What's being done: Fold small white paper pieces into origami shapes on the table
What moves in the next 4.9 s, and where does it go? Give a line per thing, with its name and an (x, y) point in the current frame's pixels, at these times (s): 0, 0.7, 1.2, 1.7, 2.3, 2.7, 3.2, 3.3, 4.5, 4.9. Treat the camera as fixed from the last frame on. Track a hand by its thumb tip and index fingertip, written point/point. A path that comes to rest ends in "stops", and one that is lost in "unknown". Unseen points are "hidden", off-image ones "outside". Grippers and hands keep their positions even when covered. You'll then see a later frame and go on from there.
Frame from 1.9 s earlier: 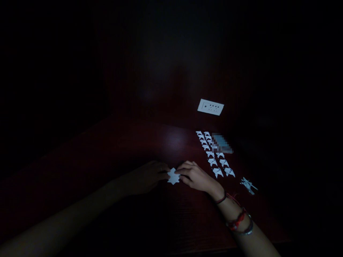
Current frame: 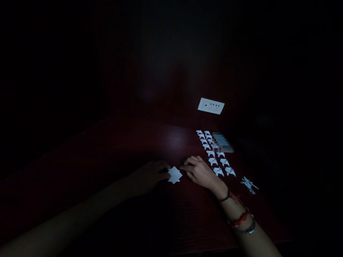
white origami paper piece: (175, 175) (174, 175) (175, 175) (174, 176) (171, 181) (171, 181) (172, 176) stops
left hand: (160, 178)/(173, 178) (158, 169)/(173, 166) (160, 170)/(172, 172) (159, 169)/(169, 168) (166, 178)/(166, 175) (165, 173)/(166, 172) (162, 178)/(172, 177) (161, 177)/(173, 176) (157, 176)/(172, 175) (159, 179)/(172, 176)
right hand: (187, 172)/(179, 170) (186, 174)/(175, 173) (185, 174)/(174, 173) (184, 175)/(174, 174) (179, 183)/(172, 182) (178, 187)/(172, 183) (177, 187)/(173, 178) (177, 186)/(173, 179) (177, 184)/(176, 183) (176, 185)/(175, 183)

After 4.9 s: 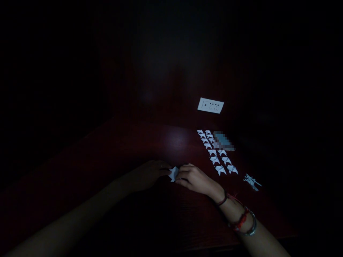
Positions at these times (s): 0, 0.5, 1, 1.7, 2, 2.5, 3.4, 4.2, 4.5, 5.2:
left hand: (161, 178)/(174, 175) (160, 177)/(173, 174) (163, 178)/(174, 175) (164, 185)/(175, 180) (165, 184)/(174, 181) (164, 184)/(177, 184) (164, 180)/(177, 180) (165, 180)/(176, 180) (161, 182)/(175, 182) (160, 182)/(175, 182)
right hand: (177, 184)/(176, 182) (176, 179)/(175, 180) (177, 176)/(177, 180) (177, 176)/(176, 178) (179, 183)/(177, 184) (186, 177)/(180, 176) (184, 177)/(180, 176) (182, 181)/(179, 180) (184, 184)/(176, 186) (185, 183)/(177, 184)

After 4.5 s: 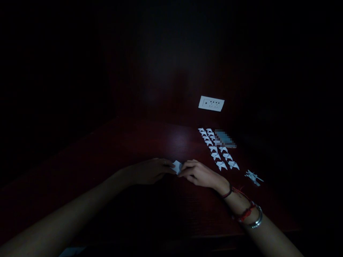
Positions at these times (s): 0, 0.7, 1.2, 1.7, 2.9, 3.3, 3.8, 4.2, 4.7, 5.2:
right hand: (186, 176)/(178, 177) (187, 175)/(179, 176) (188, 175)/(180, 175) (188, 176)/(177, 174) (189, 175)/(179, 174) (188, 177)/(178, 176) (189, 176)/(180, 177) (185, 178)/(180, 171) (184, 171)/(182, 172) (184, 169)/(182, 171)

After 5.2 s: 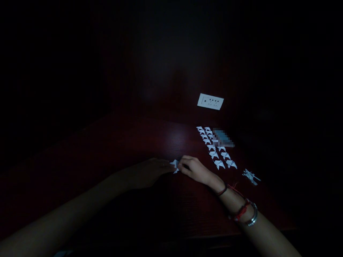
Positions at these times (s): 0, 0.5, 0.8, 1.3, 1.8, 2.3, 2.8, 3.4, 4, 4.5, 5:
right hand: (180, 167)/(179, 170) (180, 168)/(181, 169) (180, 167)/(181, 169) (180, 168)/(180, 168) (180, 166)/(178, 169) (185, 172)/(175, 174) (187, 172)/(178, 174) (187, 172)/(178, 171) (188, 171)/(179, 169) (185, 173)/(175, 170) (186, 170)/(177, 168)

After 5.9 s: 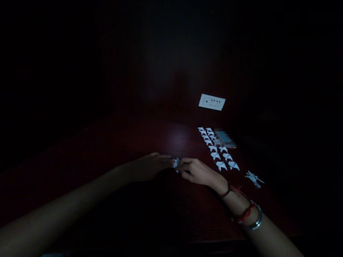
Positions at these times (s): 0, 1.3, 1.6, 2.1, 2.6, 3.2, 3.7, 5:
left hand: (163, 170)/(176, 167) (160, 170)/(176, 169) (159, 170)/(175, 169) (160, 170)/(176, 169) (161, 170)/(176, 169) (157, 172)/(174, 168) (160, 173)/(175, 172) (160, 177)/(177, 173)
right hand: (183, 173)/(177, 174) (184, 173)/(178, 172) (186, 172)/(180, 172) (186, 173)/(180, 173) (185, 174)/(177, 171) (188, 171)/(180, 167) (183, 175)/(179, 173) (182, 169)/(182, 170)

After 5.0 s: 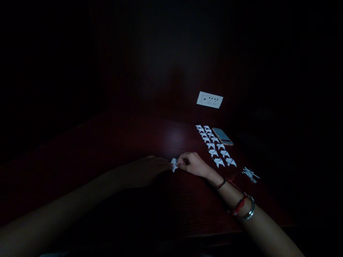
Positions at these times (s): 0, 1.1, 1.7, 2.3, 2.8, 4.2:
left hand: (158, 173)/(175, 169) (158, 169)/(175, 170) (159, 166)/(173, 168) (160, 168)/(171, 168) stops
right hand: (179, 165)/(179, 166) (184, 164)/(176, 165) (182, 169)/(174, 169) (186, 168)/(177, 171) stops

